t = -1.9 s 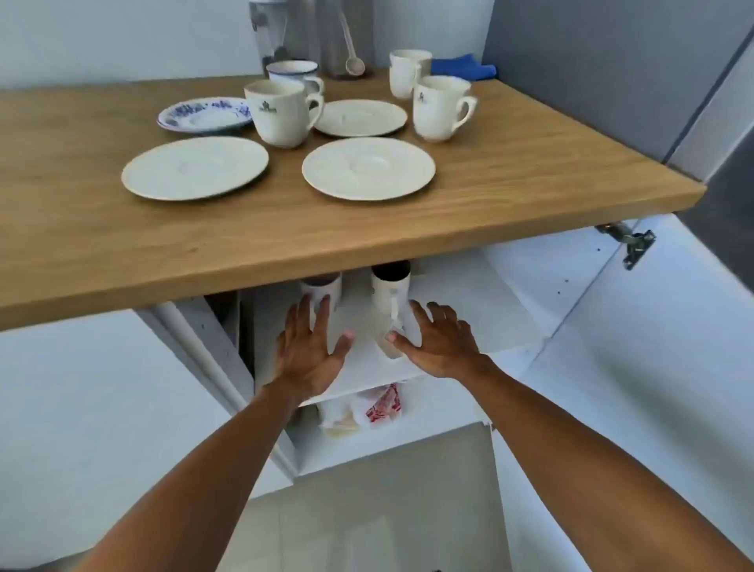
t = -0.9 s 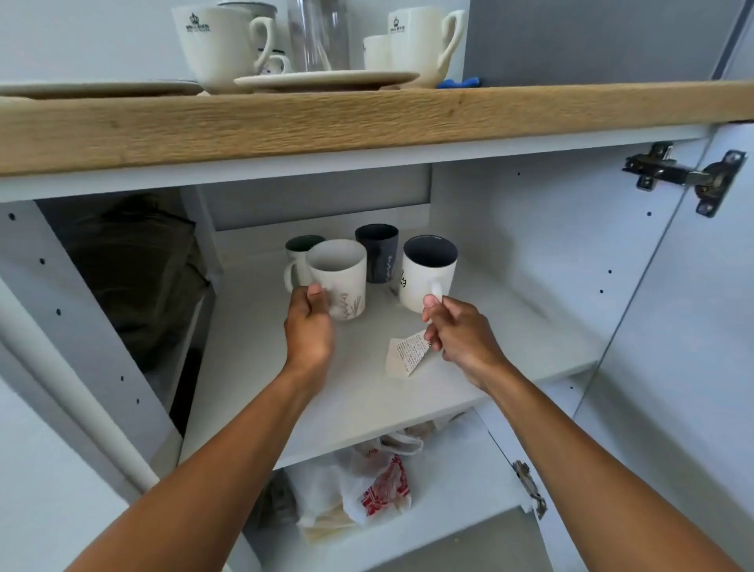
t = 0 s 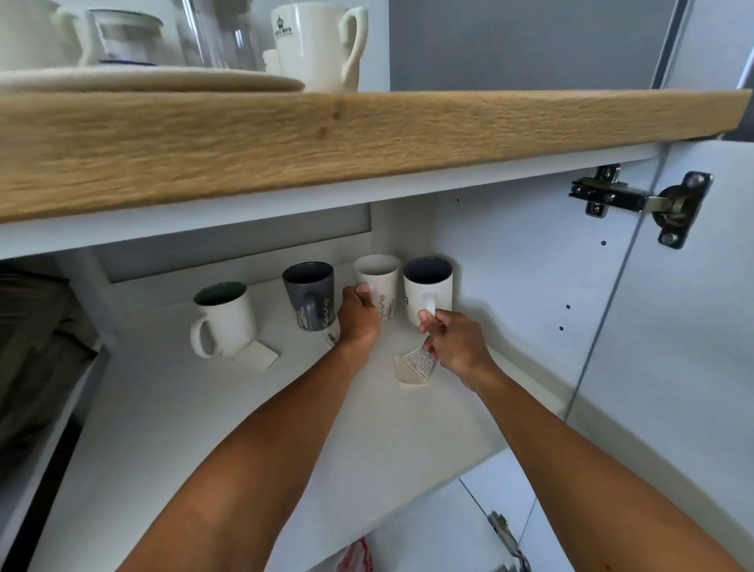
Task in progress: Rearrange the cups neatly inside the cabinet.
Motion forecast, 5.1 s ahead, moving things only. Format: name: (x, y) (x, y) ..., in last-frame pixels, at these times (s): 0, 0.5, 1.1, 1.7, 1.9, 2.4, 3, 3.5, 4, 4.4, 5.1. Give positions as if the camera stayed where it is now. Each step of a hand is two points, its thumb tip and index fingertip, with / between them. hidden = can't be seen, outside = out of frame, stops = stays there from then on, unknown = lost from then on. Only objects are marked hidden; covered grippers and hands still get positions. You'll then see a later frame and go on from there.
white mug with plant print: (378, 284) (385, 269) stops
white mug with green interior: (226, 317) (226, 317) (226, 317) (226, 317) (226, 317) (226, 317) (237, 298) (377, 303) (437, 317) (438, 318) (448, 317)
dark grey mug: (310, 295) (310, 295) (310, 295) (310, 295) (310, 295) (308, 292) (323, 295) (470, 324) (506, 344) (498, 341) (498, 341)
left hand: (361, 284)/(365, 297) (364, 272)/(376, 279) (357, 284)/(366, 284) (302, 385)/(297, 347) (236, 385)/(223, 349) (202, 336)/(191, 344) (211, 316)/(215, 330) (343, 315)/(348, 330) (409, 326)/(413, 345) (415, 328)/(416, 343) (430, 331)/(425, 339)
right hand: (424, 310)/(424, 335) (414, 306)/(413, 327) (396, 304)/(404, 319) (380, 364)/(397, 339) (330, 361)/(349, 336) (294, 309)/(303, 320) (340, 301)/(327, 327) (488, 335)/(469, 369) (523, 359)/(502, 389) (512, 356)/(493, 384) (507, 355)/(489, 378)

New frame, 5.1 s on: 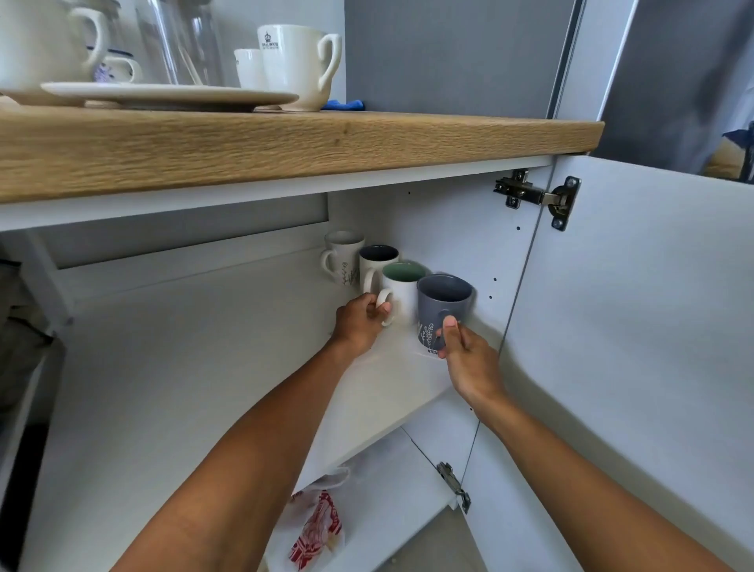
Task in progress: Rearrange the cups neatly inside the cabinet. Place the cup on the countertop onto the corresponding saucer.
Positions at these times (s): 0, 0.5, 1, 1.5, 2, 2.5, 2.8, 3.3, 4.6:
white teacup with logo: (293, 66) (293, 66) (293, 66) (293, 66) (293, 66) (293, 66) (299, 56) (284, 1) outside
left hand: (388, 304)/(384, 312) (349, 341)/(328, 308) (362, 392)/(314, 327) unknown
right hand: (450, 317)/(436, 339) (423, 353)/(453, 326) (468, 359)/(500, 322) unknown

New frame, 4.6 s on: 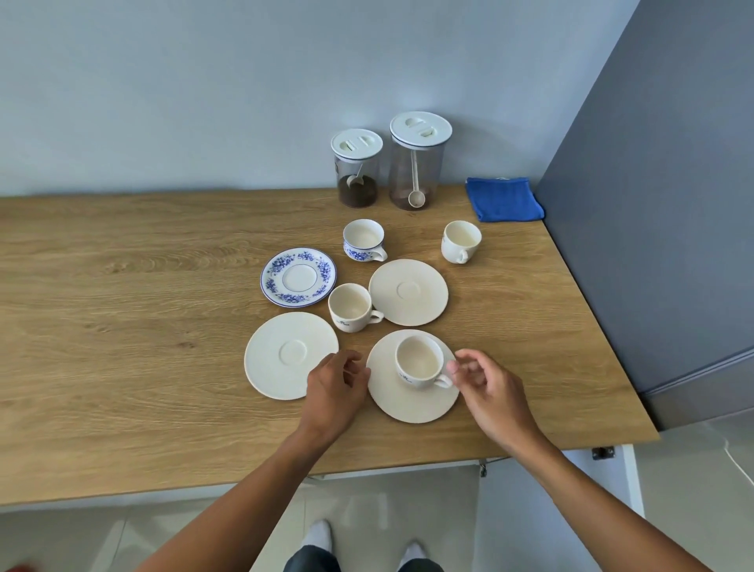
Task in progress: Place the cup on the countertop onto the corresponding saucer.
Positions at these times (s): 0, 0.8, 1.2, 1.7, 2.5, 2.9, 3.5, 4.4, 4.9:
white teacup with logo: (351, 307) (351, 306) (328, 298) (291, 338) stops
blue floral teacup: (364, 241) (364, 241) (364, 241) (364, 241) (364, 241) (362, 238) (364, 239) (296, 266) (291, 263)
left hand: (364, 371)/(360, 358) (251, 353)/(250, 345) (256, 349)/(255, 342) (254, 349)/(254, 342) (254, 348)/(255, 343) (250, 291)/(252, 288) (266, 279)/(263, 279) stops
right hand: (449, 364)/(452, 356) (373, 313)/(374, 319) (351, 305)/(352, 310) (318, 339)/(323, 346) (304, 356)/(313, 351) (362, 252)/(370, 251) (374, 248)/(373, 254) (311, 281)/(309, 284) (302, 282)/(306, 285)

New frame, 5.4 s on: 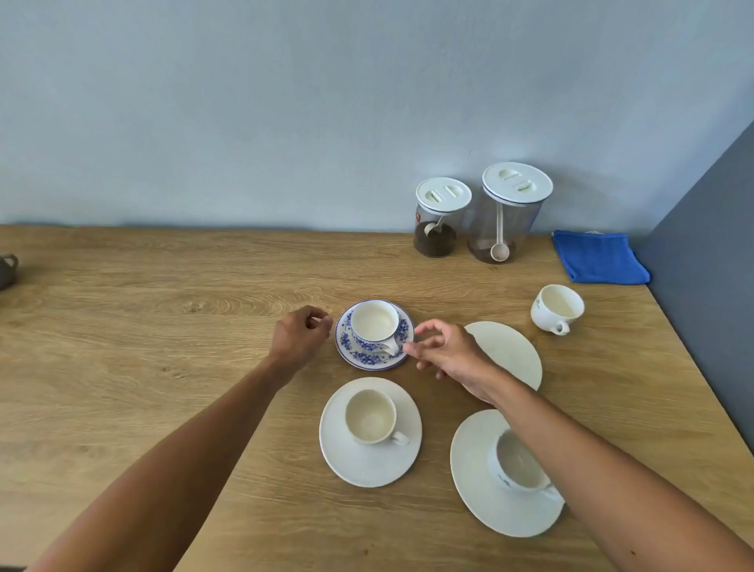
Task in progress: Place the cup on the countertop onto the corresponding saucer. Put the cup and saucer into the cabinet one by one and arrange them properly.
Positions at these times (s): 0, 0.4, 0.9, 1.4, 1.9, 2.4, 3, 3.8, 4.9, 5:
white teacup with logo: (518, 463) (518, 463) (518, 463) (518, 463) (518, 463) (518, 463) (518, 463) (518, 463) (566, 501) (569, 534)
small white teacup: (556, 308) (556, 308) (559, 308) (546, 314) (502, 348) (500, 346) stops
large white saucer: (505, 474) (505, 474) (505, 474) (505, 474) (505, 474) (505, 474) (505, 474) (507, 473) (551, 522) (553, 554)
left hand: (329, 319)/(331, 322) (434, 295)/(432, 297) (466, 342)/(453, 341) (458, 347)/(453, 347) (459, 348)/(455, 347) (458, 349)/(452, 347) (467, 366)/(454, 360) (479, 468)/(461, 420) (521, 527)/(502, 447) (520, 557)/(502, 471)
right hand: (401, 346)/(413, 335) (543, 313)/(553, 309) (559, 327)/(561, 332) (563, 338)/(563, 339) (523, 377)/(523, 382) (517, 377)/(519, 378) (545, 397)/(548, 389) (545, 497)/(548, 436) (588, 564)/(601, 471) outside/(608, 505)

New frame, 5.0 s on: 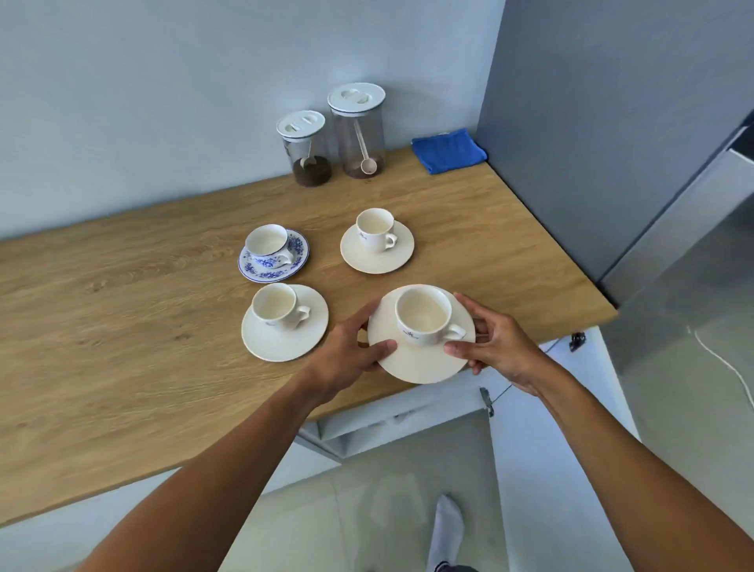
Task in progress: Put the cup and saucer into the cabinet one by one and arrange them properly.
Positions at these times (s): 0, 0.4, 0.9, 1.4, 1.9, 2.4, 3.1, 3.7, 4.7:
white teacup with logo: (423, 315) (452, 416) (455, 483) (427, 385) (405, 323) (397, 290) (397, 277) (402, 309) (402, 309)
large white saucer: (421, 336) (445, 438) (451, 502) (427, 401) (406, 337) (397, 304) (397, 290) (403, 311) (403, 311)
left hand: (396, 343)/(380, 301) (416, 444)/(406, 384) (428, 510)/(411, 450) (413, 403)/(404, 370) (394, 340)/(390, 326) (389, 307)/(376, 288) (388, 291)/(375, 277) (390, 361)/(373, 333) (361, 471)/(324, 404)
right hand: (446, 352)/(455, 296) (472, 461)/(486, 391) (477, 523)/(485, 452) (443, 407)/(451, 368) (418, 340)/(424, 316) (408, 304)/(417, 286) (410, 288)/(418, 283) (413, 345)/(424, 327) (459, 479)/(461, 398)

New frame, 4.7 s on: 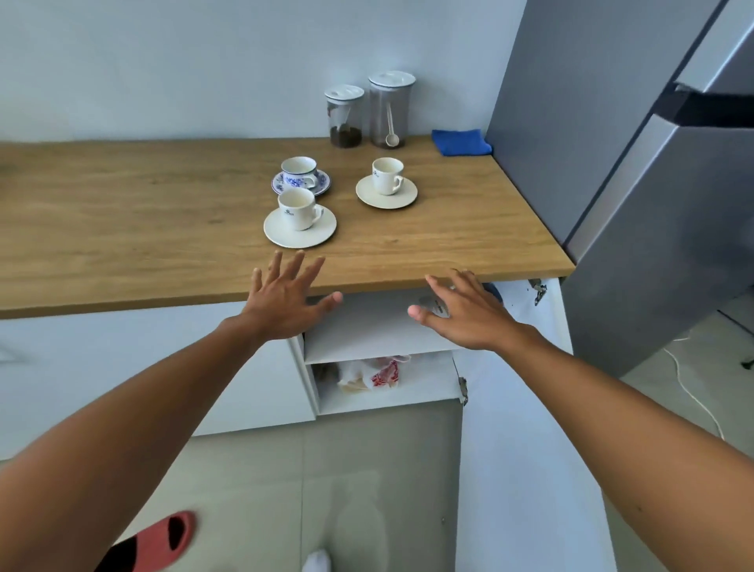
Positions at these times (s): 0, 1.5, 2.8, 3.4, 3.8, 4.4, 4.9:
white teacup with logo: (297, 209) (309, 201) (406, 341) (393, 318) (384, 285) (360, 262) (349, 255)
large white saucer: (299, 226) (308, 218) (402, 364) (392, 333) (383, 299) (359, 276) (349, 268)
left hand: (339, 294)/(321, 255) (288, 221)/(279, 197) (375, 369)/(377, 329) (378, 336)/(375, 311) (370, 304)/(369, 284) (349, 280)/(340, 261) (340, 271)/(328, 255)
right hand: (412, 310)/(428, 273) (324, 228)/(337, 201) (420, 386)/(442, 337) (405, 345)/(418, 313) (392, 309)/(400, 285) (370, 284)/(381, 264) (360, 273)/(368, 256)

